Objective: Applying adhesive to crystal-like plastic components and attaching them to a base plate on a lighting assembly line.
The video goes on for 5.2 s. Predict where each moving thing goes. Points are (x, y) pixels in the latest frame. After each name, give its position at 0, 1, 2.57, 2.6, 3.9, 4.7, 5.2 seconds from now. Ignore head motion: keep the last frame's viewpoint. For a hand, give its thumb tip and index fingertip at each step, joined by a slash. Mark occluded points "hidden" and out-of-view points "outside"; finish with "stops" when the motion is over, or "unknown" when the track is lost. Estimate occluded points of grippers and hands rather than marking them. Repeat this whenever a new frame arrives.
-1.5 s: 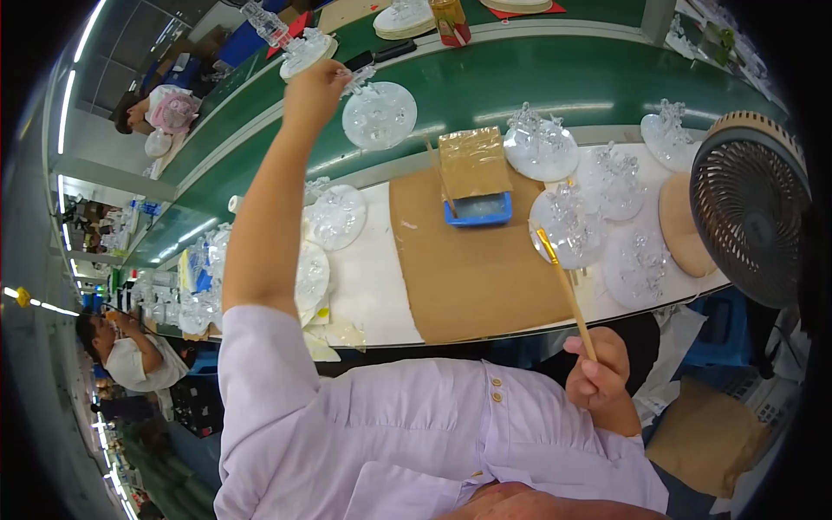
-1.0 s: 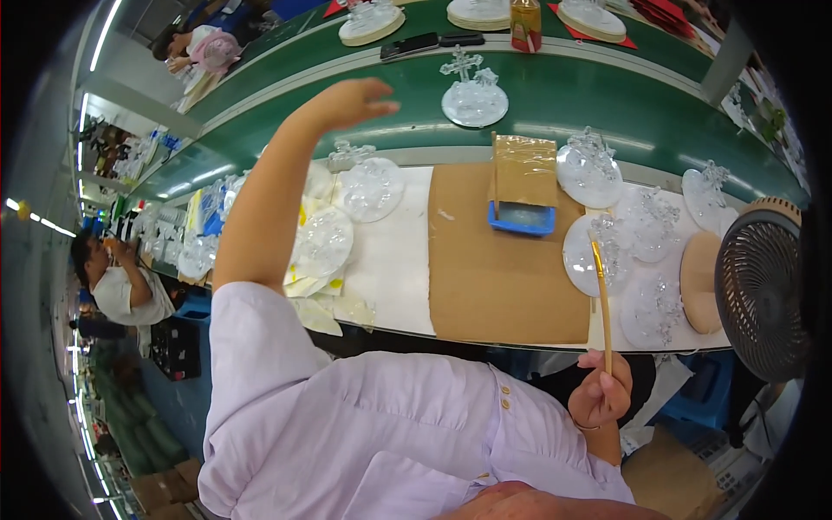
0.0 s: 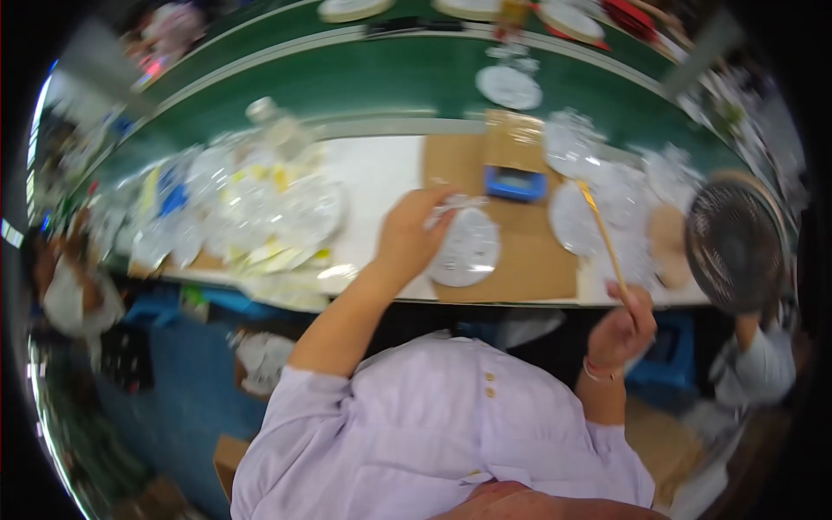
wooden-handled glue brush: (607, 247) (604, 239) (537, 185) (537, 186) (561, 282) (505, 281) (512, 265)
crystal cross ornament on white round base: (464, 243) (452, 231) (472, 249) stops
left hand: (451, 213)/(452, 190) (439, 193)/(429, 187) (455, 228)/(454, 216) stops
right hand: (616, 309)/(628, 285) (587, 276)/(601, 276) (542, 189)/(550, 186) (543, 190)/(550, 187) (603, 330)/(611, 314) (509, 311)/(522, 303) (529, 274)/(533, 268)

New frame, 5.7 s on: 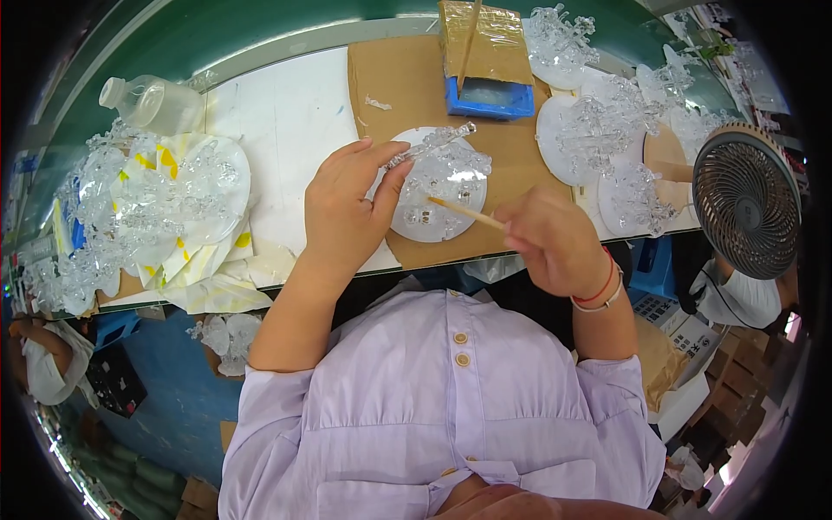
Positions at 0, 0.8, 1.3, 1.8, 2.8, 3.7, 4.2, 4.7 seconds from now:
wooden-handled glue brush: (478, 217) (451, 206) (448, 201) (453, 159) (508, 192) (533, 166) (541, 195) (546, 211)
left hand: (406, 164)/(401, 149) (409, 164)/(403, 146) (406, 164)/(402, 148) (405, 163)/(402, 146) (400, 163)/(398, 148) (387, 165)/(386, 150) (372, 164)/(368, 148) (368, 163)/(363, 145)
right hand: (506, 234)/(514, 228) (437, 221)/(458, 207) (413, 205)/(441, 193) (432, 153)/(461, 153) (505, 186)/(521, 187) (529, 156)/(543, 160) (548, 195)/(556, 190) (555, 218)/(562, 212)

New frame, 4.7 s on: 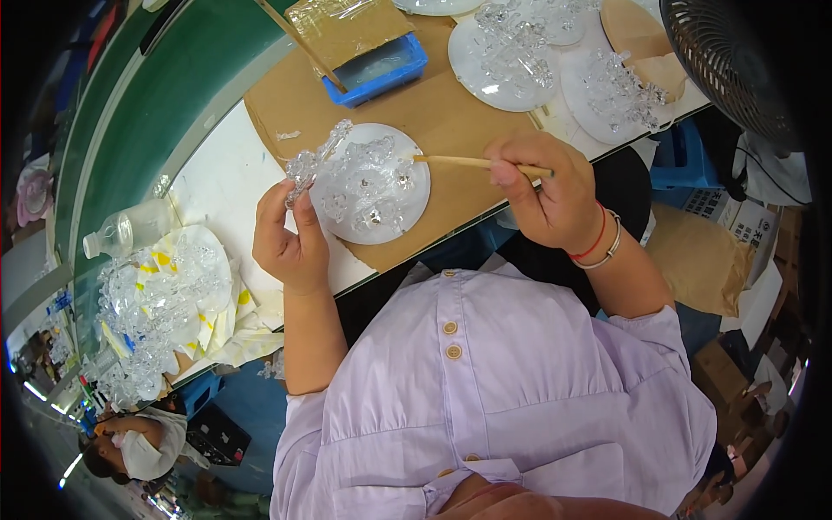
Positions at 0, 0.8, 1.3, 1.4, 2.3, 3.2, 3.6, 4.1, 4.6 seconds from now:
wooden-handled glue brush: (481, 164) (483, 84) (427, 43) (452, 38) (468, 148) (470, 165) (472, 196) (463, 223) (450, 238)
right hand: (496, 167)/(502, 156) (511, 94)/(508, 85) (426, 35)/(443, 33) (459, 32)/(474, 29) (492, 140)/(498, 132) (490, 160)/(493, 153) (488, 195)/(490, 193) (486, 226)/(491, 231) (471, 247)/(479, 251)

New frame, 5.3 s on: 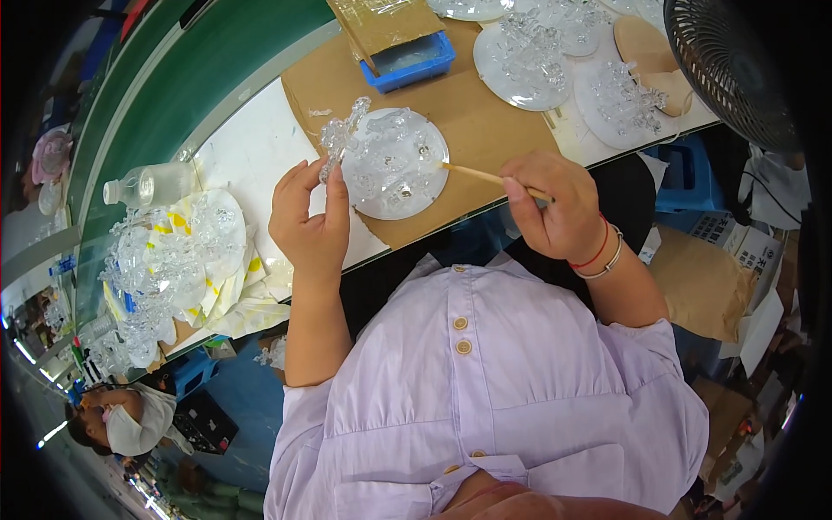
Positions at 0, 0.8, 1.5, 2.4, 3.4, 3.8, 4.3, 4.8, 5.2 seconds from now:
wooden-handled glue brush: (495, 179) (485, 215) (481, 175) (469, 212) (491, 46) (455, 32) (525, 169) (464, 189) (465, 188)
crystal cross ornament on white round base: (391, 161) (393, 167) (385, 174) (387, 170) (369, 164) stops
left hand: (336, 171)/(325, 163) (332, 152)/(338, 121) (325, 179)/(316, 148) (342, 176)/(322, 150) (351, 181)/(321, 168) (356, 181)/(327, 166) stops
right hand: (509, 181)/(516, 178) (497, 218)/(502, 217) (495, 178)/(499, 175) (490, 218)/(498, 222) (512, 40)/(524, 36) (460, 25)/(467, 21) (572, 169)/(583, 159) (483, 190)/(487, 187) (483, 192)/(485, 186)

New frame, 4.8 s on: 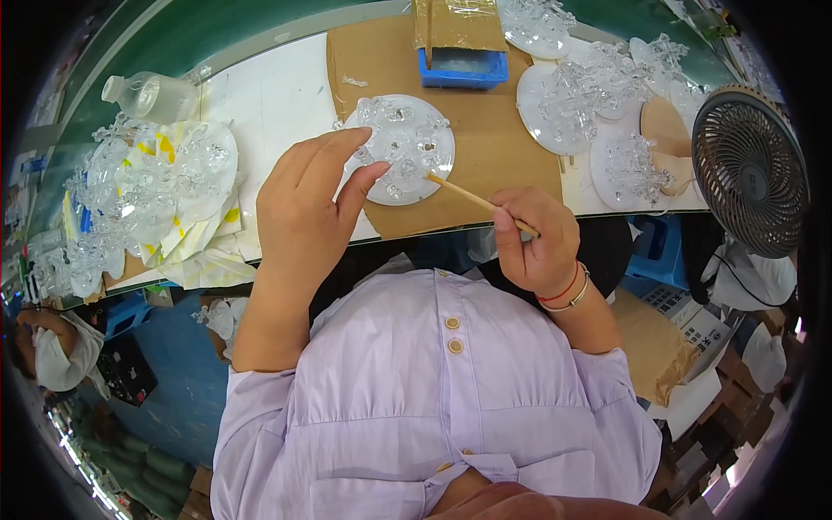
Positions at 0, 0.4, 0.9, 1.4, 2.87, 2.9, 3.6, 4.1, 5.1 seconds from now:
wooden-handled glue brush: (482, 203) (485, 202) (505, 168) (491, 204) (490, 199) (491, 199) (470, 223) (486, 218) (484, 221)
crystal cross ornament on white round base: (400, 148) (402, 149) hidden hidden (403, 162) (403, 162) (413, 165) (416, 164) (406, 173)
right hand: (500, 209)/(506, 208) (498, 211)/(506, 207) (521, 168)/(529, 165) (504, 209)/(514, 208) (506, 204)/(513, 205) (505, 203)/(512, 204) (482, 237)/(489, 242) (501, 228)/(507, 231) (505, 226)/(508, 231)

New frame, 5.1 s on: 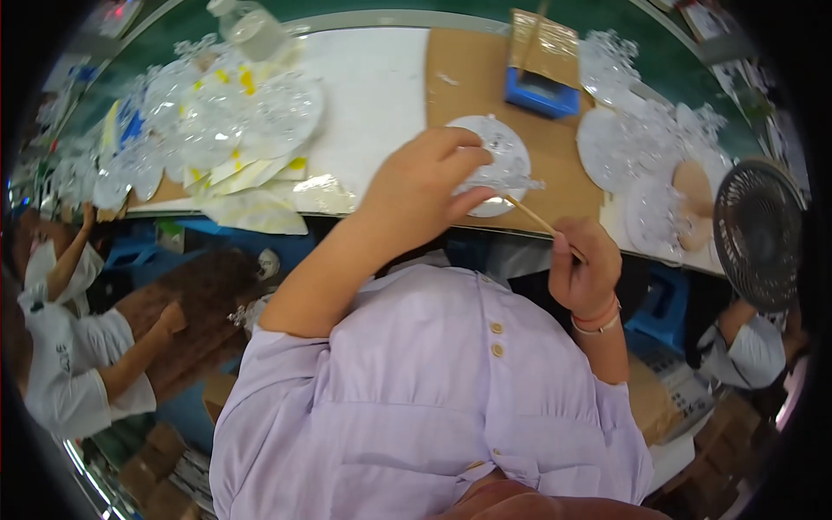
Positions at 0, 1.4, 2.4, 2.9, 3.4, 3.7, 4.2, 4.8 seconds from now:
wooden-handled glue brush: (542, 224) (566, 216) (557, 191) (595, 182) (587, 96) (609, 108) (606, 204) (569, 175)
crystal cross ornament on white round base: (489, 164) (497, 167) (488, 144) stops
left hand: (486, 193)/(490, 159) (496, 207)/(501, 172) (481, 189)/(481, 135) (474, 183)/(481, 142) (481, 189)/(483, 141) (486, 188)/(487, 148) (482, 183)/(484, 143) (468, 167)/(476, 141)
right hand: (559, 231)/(561, 236) (575, 218)/(581, 222) (566, 193)/(573, 191) (616, 190)/(621, 190) (590, 86)/(599, 91) (619, 103)/(627, 110) (637, 217)/(643, 220) (576, 176)/(584, 176)

